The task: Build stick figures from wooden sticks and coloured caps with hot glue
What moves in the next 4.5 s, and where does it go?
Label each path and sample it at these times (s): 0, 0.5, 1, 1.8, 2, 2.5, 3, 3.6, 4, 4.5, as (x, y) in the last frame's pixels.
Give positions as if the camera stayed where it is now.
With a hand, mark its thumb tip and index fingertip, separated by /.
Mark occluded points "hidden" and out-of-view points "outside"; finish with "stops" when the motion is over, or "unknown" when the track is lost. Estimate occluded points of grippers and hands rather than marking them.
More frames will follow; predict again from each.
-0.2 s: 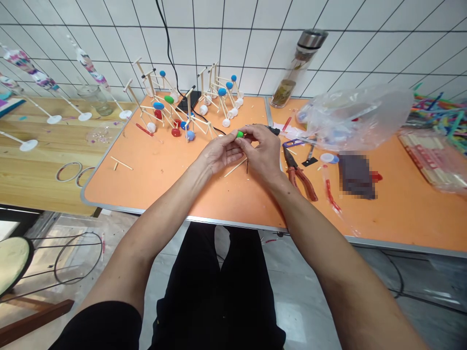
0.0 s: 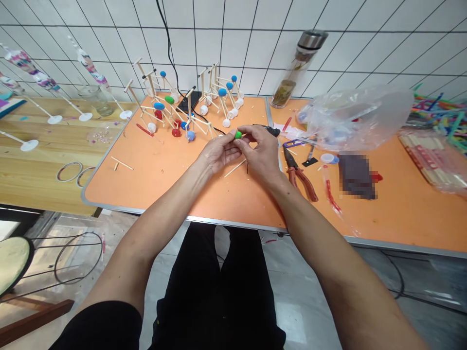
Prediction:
left hand: (234, 120)/(242, 132) (235, 120)/(242, 132) (238, 121)/(243, 134) (237, 126)/(239, 133) (237, 128)/(238, 133) (239, 126)/(238, 136) (236, 123)/(238, 136) (239, 123)/(238, 135) (241, 126)/(240, 137) (235, 128)/(241, 136)

